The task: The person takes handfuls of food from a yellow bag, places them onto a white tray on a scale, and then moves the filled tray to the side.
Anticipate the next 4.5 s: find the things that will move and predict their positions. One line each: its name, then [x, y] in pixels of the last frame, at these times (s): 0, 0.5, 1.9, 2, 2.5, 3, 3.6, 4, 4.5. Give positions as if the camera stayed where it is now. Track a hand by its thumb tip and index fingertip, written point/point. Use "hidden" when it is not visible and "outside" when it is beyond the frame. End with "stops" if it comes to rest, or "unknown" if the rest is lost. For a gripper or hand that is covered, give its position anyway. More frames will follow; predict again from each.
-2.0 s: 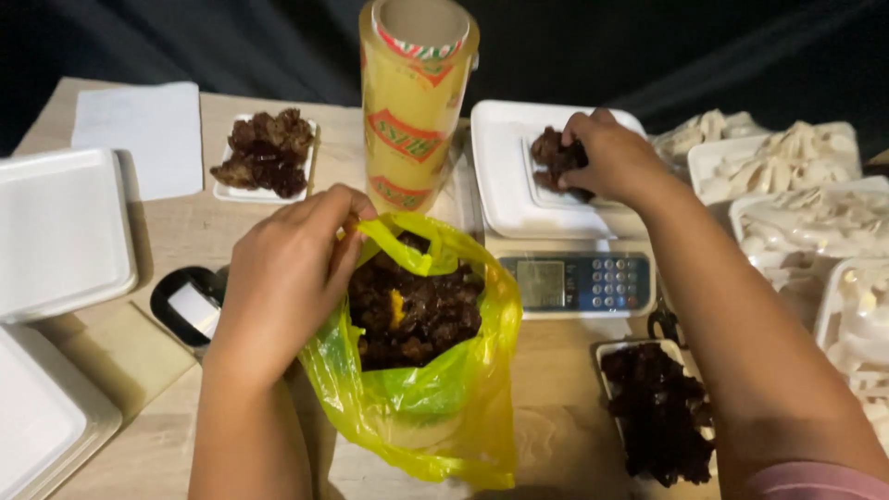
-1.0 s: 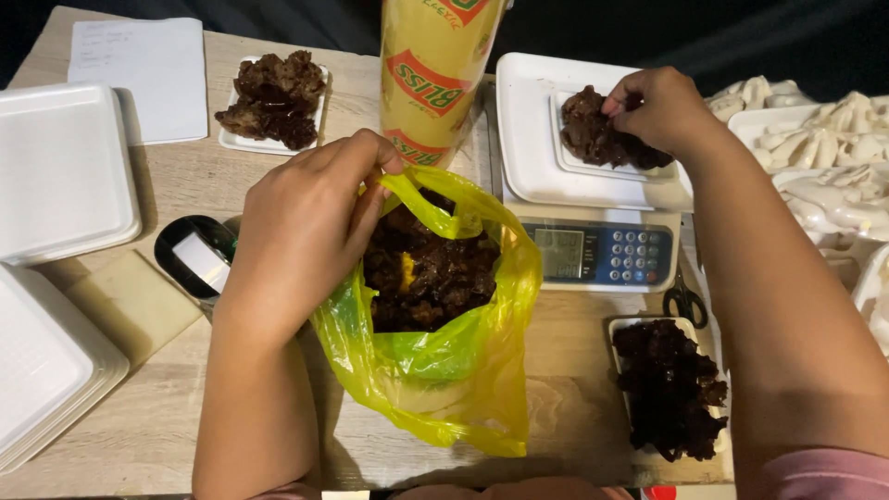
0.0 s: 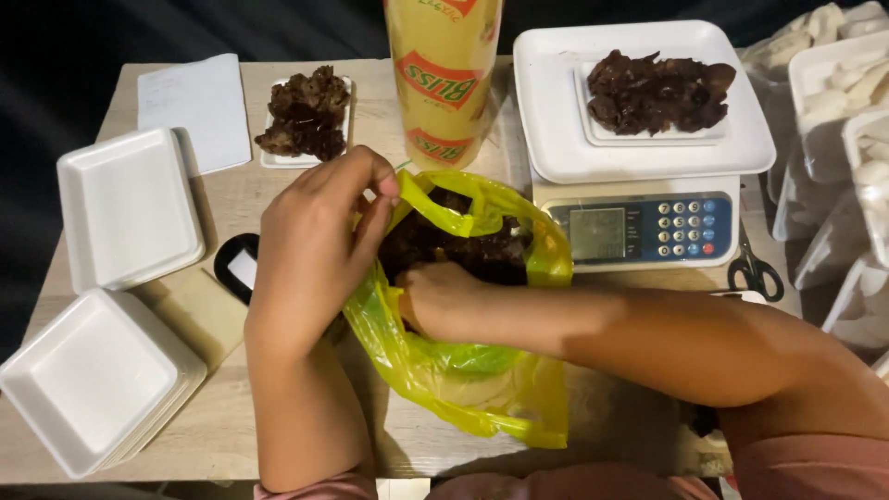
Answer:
clump of dark mushrooms: hidden hidden hidden hidden hidden hidden hidden [504, 245] [556, 257]
right hand: [417, 312]/[419, 314] [545, 240]/[538, 236] [673, 75]/[658, 97] [556, 243]/[588, 270] [513, 301]/[481, 295] [488, 276]/[478, 254] [498, 294]/[472, 285] [502, 262]/[467, 231] [562, 296]/[533, 245]

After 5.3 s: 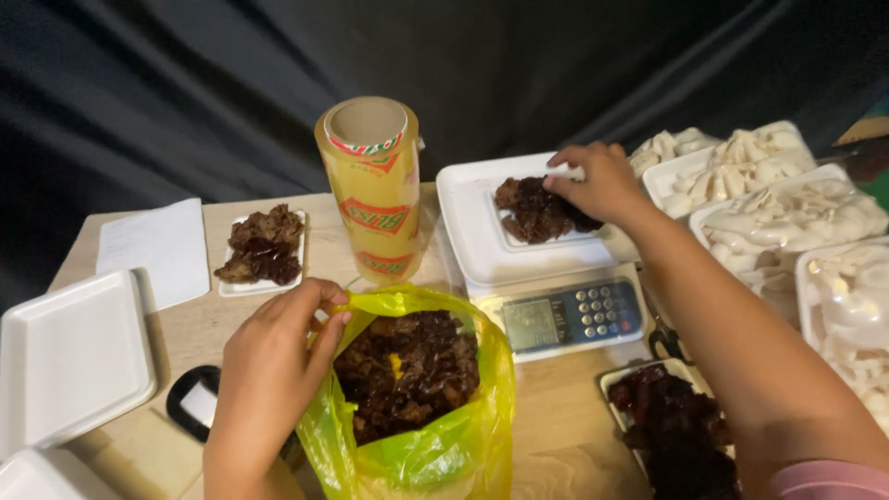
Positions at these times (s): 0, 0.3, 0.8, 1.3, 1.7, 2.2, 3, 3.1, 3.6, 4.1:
yellow plastic bag of dark mushrooms: [408, 396] [409, 410] [413, 410] [401, 413] [402, 416] [402, 398] [408, 403] [407, 404] [403, 411] [403, 411]
clump of dark mushrooms: hidden hidden hidden hidden hidden [460, 348] [457, 352] [457, 355] [588, 170] [578, 185]
left hand: [342, 319]/[339, 307] [329, 317]/[323, 307] [333, 314]/[331, 290] [332, 314]/[337, 296] [340, 315]/[342, 298] [346, 313]/[347, 299] [353, 312]/[354, 299] [352, 311]/[352, 298] [320, 313]/[310, 284] [326, 316]/[315, 298]
right hand: [547, 181]/[550, 169] [630, 253]/[622, 218] [621, 430]/[607, 412] [417, 446]/[403, 405] [431, 413]/[430, 394] [456, 364]/[461, 336] [457, 370]/[463, 343] [450, 375]/[456, 348] [596, 156]/[611, 151] [561, 154]/[591, 168]

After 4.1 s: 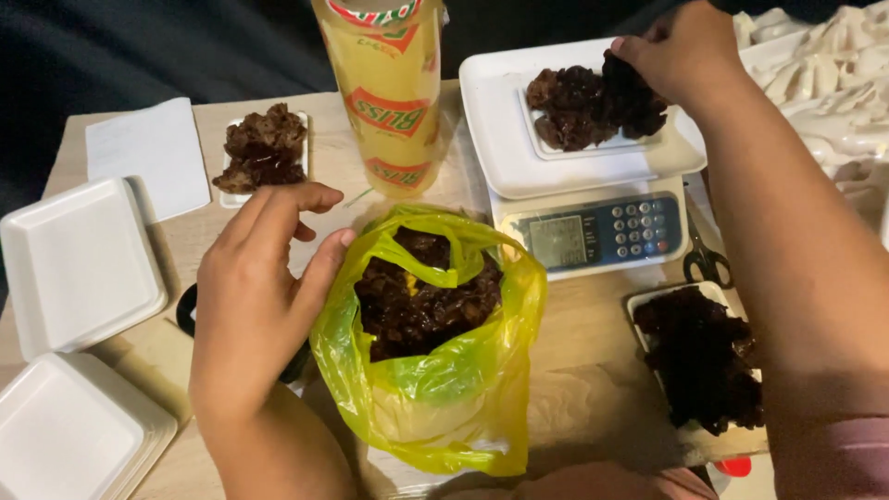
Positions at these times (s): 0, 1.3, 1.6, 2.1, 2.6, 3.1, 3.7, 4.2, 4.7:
clump of dark mushrooms: [629, 86] [635, 82] [632, 85] [629, 89] [632, 84] [622, 96] [632, 104] stops
brown mushroom piece: hidden hidden hidden hidden hidden hidden [681, 101] [633, 183] hidden
left hand: [343, 231]/[330, 209] [344, 231]/[329, 213] [344, 234]/[331, 213] [344, 231]/[332, 214] [346, 232]/[335, 215] [347, 230]/[333, 215] [346, 229]/[332, 214] [414, 334]/[407, 322] [391, 259]/[388, 214]
right hand: [614, 44]/[648, 63] [656, 137]/[665, 54] [629, 131]/[652, 71] [655, 108]/[659, 76] [646, 83]/[659, 69] [637, 105]/[646, 88] [668, 80]/[671, 57] [644, 211]/[588, 180] [464, 306]/[458, 288]

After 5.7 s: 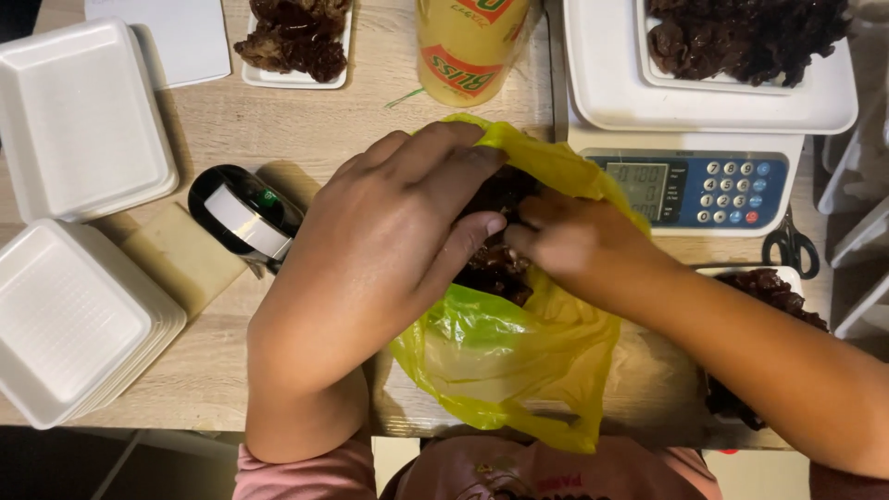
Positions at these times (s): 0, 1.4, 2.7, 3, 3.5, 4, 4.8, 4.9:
yellow plastic bag of dark mushrooms: [507, 289] [506, 284] [495, 290] [501, 290] [502, 290] [508, 292] [519, 275] [522, 275]
left hand: [493, 214]/[496, 159] [467, 195]/[471, 135] [466, 201]/[476, 140] [479, 214]/[476, 176] [485, 213]/[484, 165] [465, 218]/[476, 148] [462, 213]/[470, 138] [459, 215]/[470, 136]

